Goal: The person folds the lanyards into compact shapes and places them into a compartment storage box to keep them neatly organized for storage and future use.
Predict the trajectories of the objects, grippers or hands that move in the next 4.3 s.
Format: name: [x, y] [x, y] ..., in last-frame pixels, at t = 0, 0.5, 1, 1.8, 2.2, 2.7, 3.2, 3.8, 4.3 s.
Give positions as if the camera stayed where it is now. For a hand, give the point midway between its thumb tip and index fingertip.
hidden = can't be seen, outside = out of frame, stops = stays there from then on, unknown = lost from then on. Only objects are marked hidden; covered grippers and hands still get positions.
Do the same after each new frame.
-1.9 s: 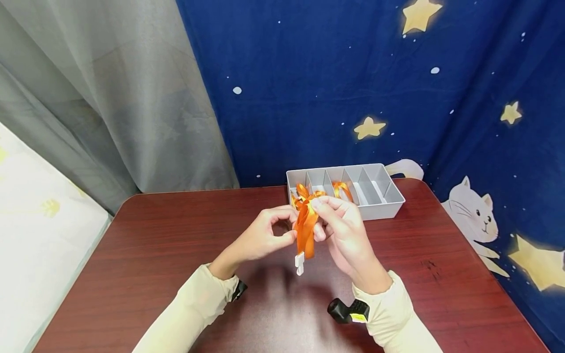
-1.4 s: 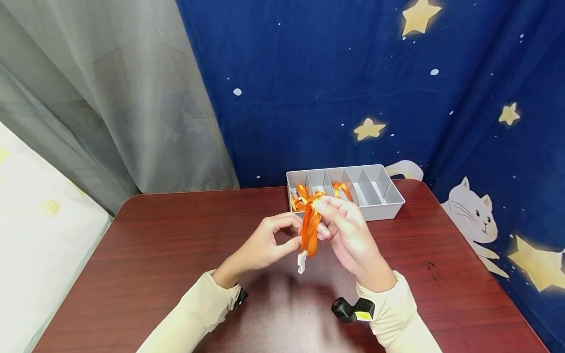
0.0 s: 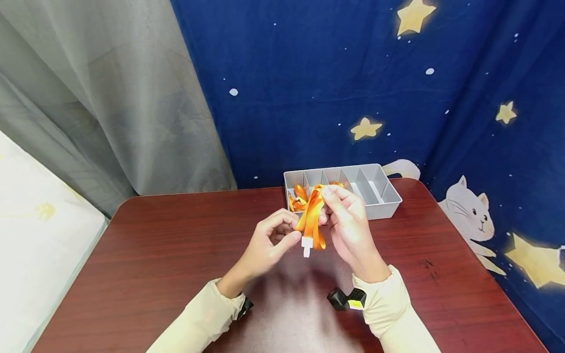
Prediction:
orange lanyard with white clip: [313, 217] [312, 216] [310, 214] [313, 214] [316, 213] [317, 212] [316, 224] [310, 237] [309, 242]
left hand: [295, 233] [308, 241] [308, 238] [302, 236] [301, 236] [297, 233] [293, 232] [298, 238] [298, 241]
right hand: [318, 193] [314, 194] [315, 192] [319, 196] [320, 197] [323, 203] [316, 214] [302, 224] [296, 231]

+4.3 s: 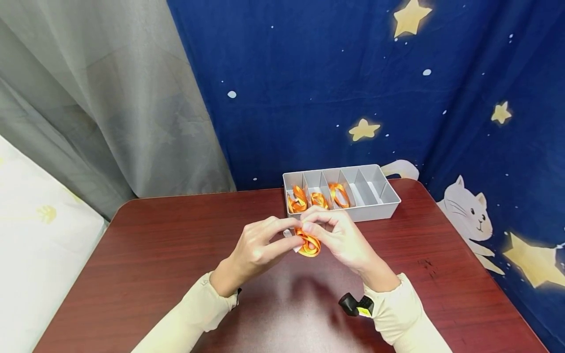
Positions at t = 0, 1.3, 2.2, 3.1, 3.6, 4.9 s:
orange lanyard with white clip: [308, 242] [307, 241] [304, 234] [308, 231] [312, 227] [345, 198]
left hand: [297, 241] [295, 236] [291, 230] [297, 232] [300, 231] [287, 216]
right hand: [295, 231] [297, 229] [298, 235] [305, 229] [308, 225] [338, 197]

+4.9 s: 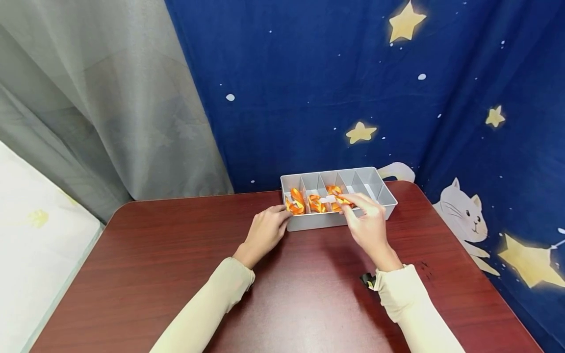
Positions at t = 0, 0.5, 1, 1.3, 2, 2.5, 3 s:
orange lanyard with white clip: [343, 200] [359, 194] [362, 189] [361, 189] [354, 192] stops
right hand: [335, 200] [353, 190] [358, 184] [356, 185] [351, 191] stops

